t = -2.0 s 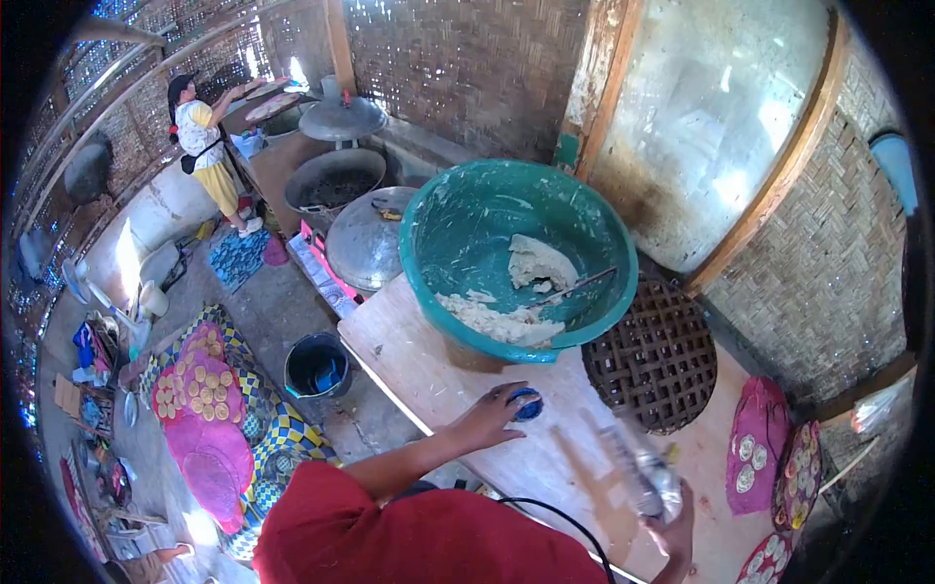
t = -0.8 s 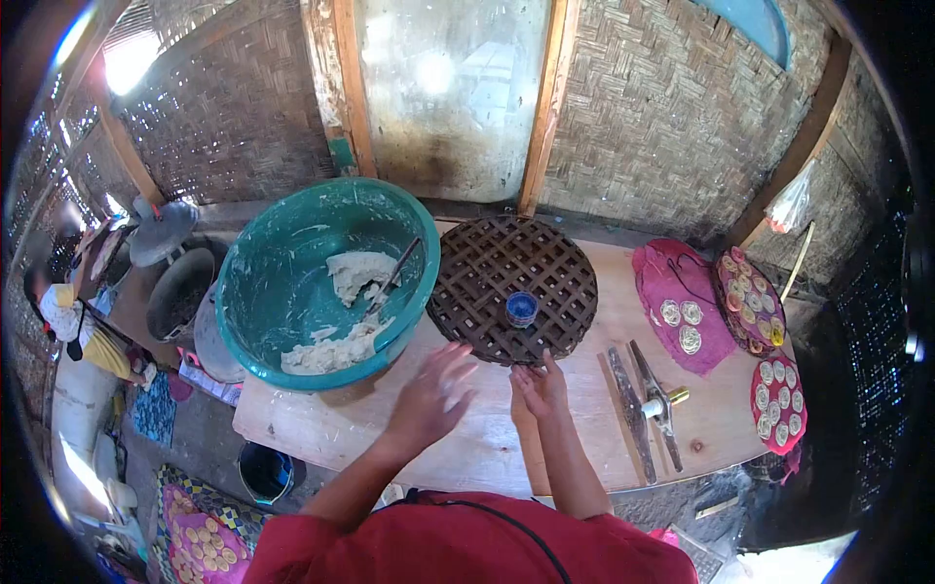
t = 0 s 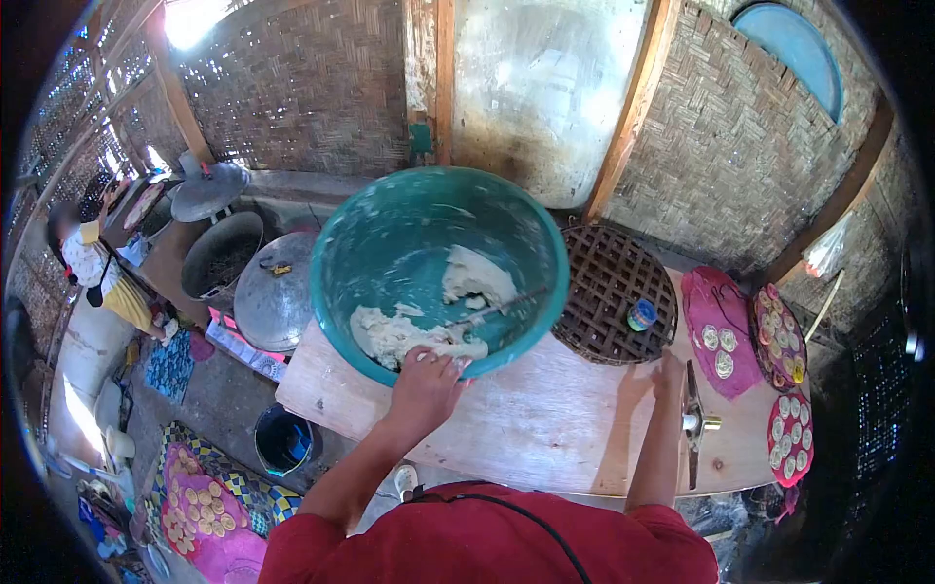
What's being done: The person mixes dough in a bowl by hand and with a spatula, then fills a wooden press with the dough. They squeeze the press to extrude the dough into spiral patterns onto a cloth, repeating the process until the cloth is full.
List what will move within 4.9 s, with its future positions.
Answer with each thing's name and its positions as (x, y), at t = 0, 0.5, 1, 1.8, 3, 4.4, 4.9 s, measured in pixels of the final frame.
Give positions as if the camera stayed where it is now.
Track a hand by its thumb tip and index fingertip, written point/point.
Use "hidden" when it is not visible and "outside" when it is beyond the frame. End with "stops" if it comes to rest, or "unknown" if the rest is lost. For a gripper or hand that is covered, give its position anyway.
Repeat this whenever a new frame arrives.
large green plastic basin: (440, 274) (446, 318) (463, 321) (461, 319) (458, 318) (460, 325) (461, 326)
long thin spatula: (500, 307) (475, 378) (431, 365) (519, 350) (536, 340) (513, 343) (448, 368)
white dough: (409, 336) (397, 367) (392, 357) (408, 361) stops
round dark woven bamboo tray: (608, 293) (625, 275) stops
left hand: (467, 377)/(464, 356) (369, 376)/(374, 341) (407, 260)/(412, 243) (403, 269)/(408, 262) (399, 275)/(405, 269) (403, 272)/(408, 270) (405, 269)/(411, 267)
right hand: (665, 342)/(664, 343) (514, 394)/(518, 384) (469, 376)/(472, 377) (546, 365)/(551, 368) (574, 360)/(579, 359) (553, 366)/(557, 367) (474, 385)/(472, 371)

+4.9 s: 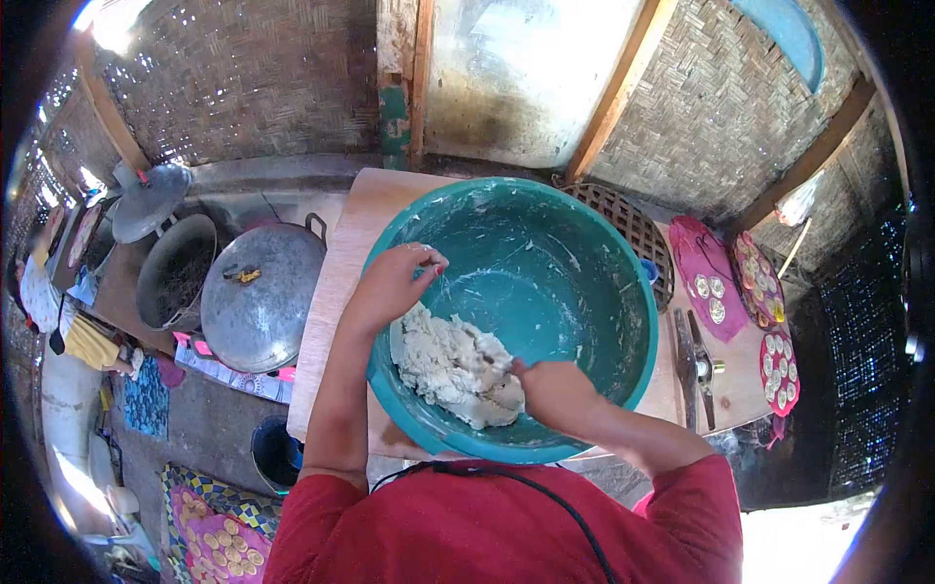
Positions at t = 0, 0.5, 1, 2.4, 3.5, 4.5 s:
long thin spatula: (516, 372) (572, 401) (471, 361) (532, 343) (497, 391) (511, 337)
white dough: (454, 366) (456, 367) (435, 361) (454, 368) stops
right hand: (533, 380)/(523, 363) (609, 386)/(607, 382) (490, 366)/(483, 361) (572, 354)/(556, 343) (529, 402)/(509, 392) (538, 346)/(530, 338)

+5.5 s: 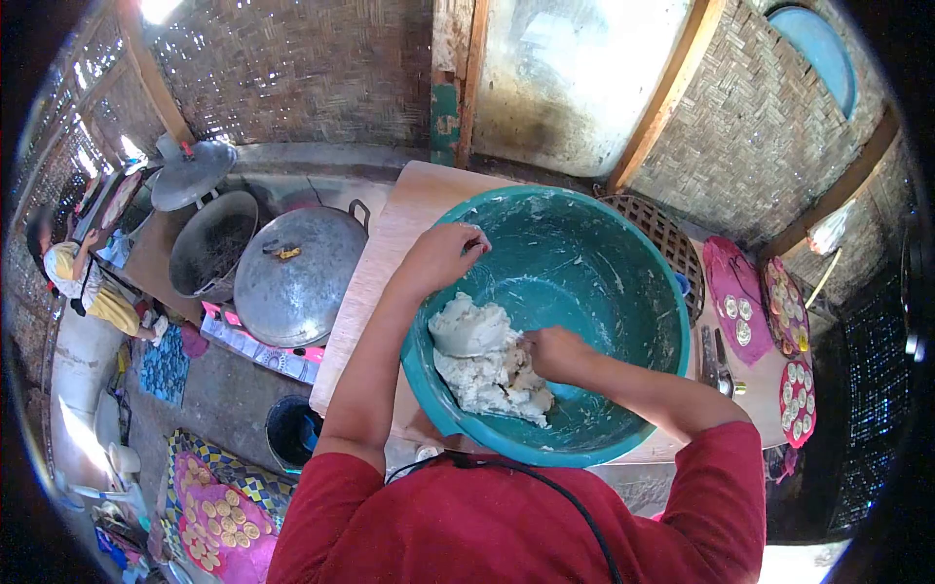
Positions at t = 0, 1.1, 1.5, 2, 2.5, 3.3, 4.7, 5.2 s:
long thin spatula: (514, 345) (530, 395) (560, 348) (612, 327) (596, 387) (609, 332) (571, 314) (561, 359)
white dough: (485, 361) (483, 370) (500, 357) (508, 357) (504, 355) (517, 347) (490, 352) (493, 355)
right hand: (534, 348)/(525, 345) (523, 403)/(530, 414) (576, 351)/(572, 348) (667, 329)/(661, 326) (636, 385)/(618, 380) (639, 347)/(624, 333) (613, 326)/(602, 310) (611, 365)/(589, 347)

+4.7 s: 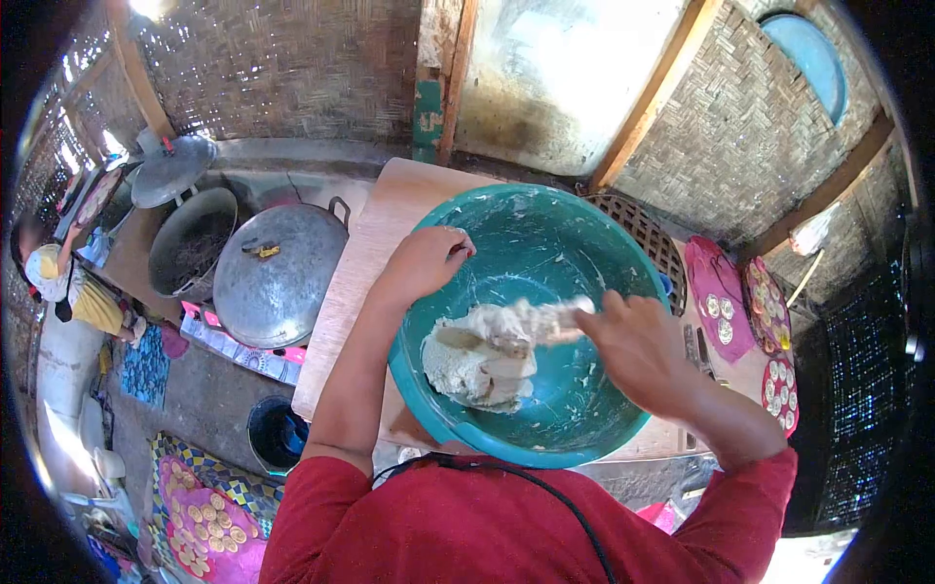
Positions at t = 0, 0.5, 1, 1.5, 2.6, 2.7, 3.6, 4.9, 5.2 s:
long thin spatula: (558, 317) (548, 361) (498, 369) (544, 334) (483, 340) (493, 369) (537, 335) (598, 366) (598, 366)
left hand: (463, 250)/(465, 247) (478, 249)/(480, 245) (548, 248)/(547, 246) (510, 247)/(513, 236) (517, 236)/(523, 227) (518, 234)/(525, 224) (463, 235)/(463, 212) (491, 300)/(494, 298) (493, 295)/(492, 292)
right hand: (601, 329)/(590, 313) (598, 367)/(576, 349) (515, 388)/(507, 371) (568, 343)/(560, 331) (506, 355)/(498, 346) (514, 382)/(497, 370) (586, 356)/(568, 337) (520, 386)/(511, 376) (517, 398)/(513, 390)

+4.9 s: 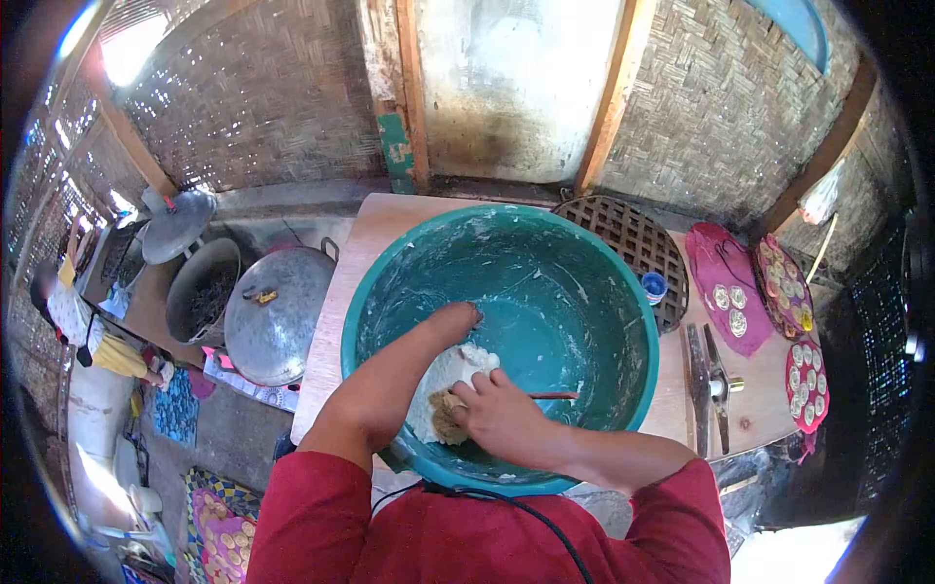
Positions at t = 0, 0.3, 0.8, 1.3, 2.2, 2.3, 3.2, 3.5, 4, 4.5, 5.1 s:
long thin spatula: (538, 396) (538, 396) (538, 396) (465, 400) (495, 425) (484, 425) (475, 361) (475, 388) (476, 369) (521, 394) (476, 364)
left hand: (469, 325)/(473, 323) (469, 320)/(470, 317) (399, 155)/(397, 152) (426, 235)/(436, 215) (416, 243)/(422, 237) (422, 246)/(420, 241) (438, 242)/(437, 228) (475, 277)/(478, 267) (447, 274)/(449, 271) (444, 262)/(447, 258) (439, 263)/(442, 257)
right hand: (474, 417)/(467, 406) (473, 428)/(472, 420) (474, 411)/(470, 405) (502, 404)/(495, 392) (510, 426)/(515, 424) (496, 428)/(504, 427) (525, 352)/(503, 341) (497, 396)/(485, 378) (518, 374)/(488, 357) (542, 382)/(540, 381) (518, 363)/(505, 356)

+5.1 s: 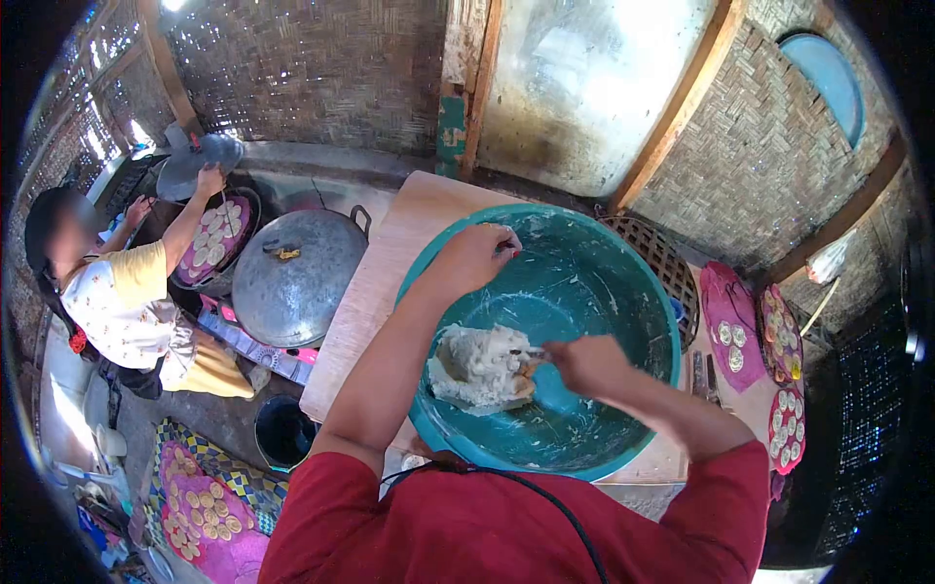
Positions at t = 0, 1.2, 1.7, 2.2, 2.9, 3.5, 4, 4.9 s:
long thin spatula: (529, 352) (514, 388) (519, 366) (496, 399) (483, 359) (514, 374) (512, 321) (567, 403)
white dough: (481, 366) (476, 375) (477, 372) (472, 376) (476, 374) (470, 382) (481, 377) (481, 377)
left hand: (510, 250)/(511, 245) (504, 259)/(505, 257) (522, 245)/(523, 242) (525, 250)/(527, 247) (522, 250)/(525, 248) (512, 251)/(516, 247) (515, 253)/(520, 248) (522, 263)/(526, 258)
right hand: (564, 357)/(550, 349) (572, 412)/(552, 388) (540, 389)/(533, 367) (541, 422)/(504, 394) (544, 395)/(514, 369) (584, 404)/(550, 373) (564, 324)/(534, 313) (604, 423)/(595, 418)

